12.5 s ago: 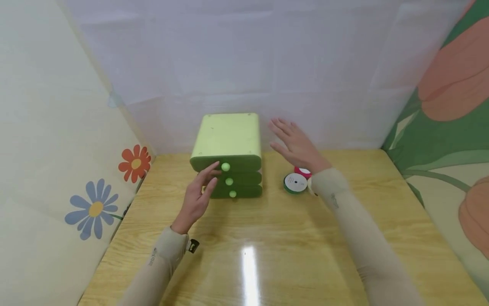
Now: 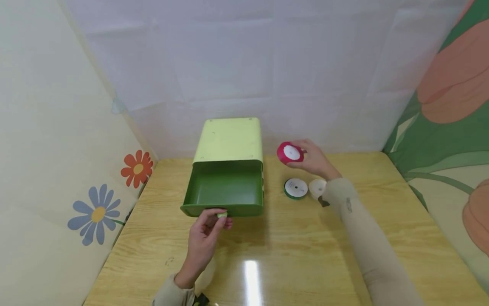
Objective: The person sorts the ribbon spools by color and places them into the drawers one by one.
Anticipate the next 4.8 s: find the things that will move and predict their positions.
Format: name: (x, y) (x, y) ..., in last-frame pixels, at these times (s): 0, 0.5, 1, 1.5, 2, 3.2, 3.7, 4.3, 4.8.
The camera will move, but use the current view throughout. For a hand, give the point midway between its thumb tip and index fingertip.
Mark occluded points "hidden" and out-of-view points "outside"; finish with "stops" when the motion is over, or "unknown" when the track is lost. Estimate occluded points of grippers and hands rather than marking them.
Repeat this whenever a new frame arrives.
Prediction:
red ribbon spool: (290, 154) (283, 150) (278, 147) (265, 151) (245, 166) (234, 183) (234, 183) (234, 194) (234, 194)
right hand: (279, 154) (271, 150) (268, 147) (256, 152) (234, 169) (223, 185) (223, 185) (224, 183) (229, 156)

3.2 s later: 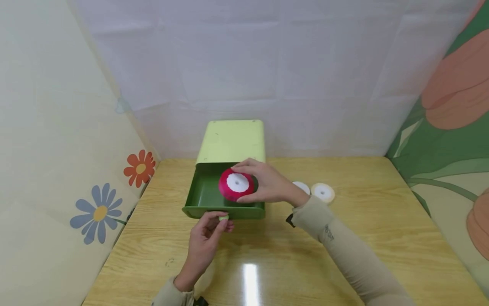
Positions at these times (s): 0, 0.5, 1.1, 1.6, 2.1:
red ribbon spool: (237, 184) (237, 185) (236, 195) stops
right hand: (225, 186) (226, 187) (227, 184) (232, 157) (240, 135)

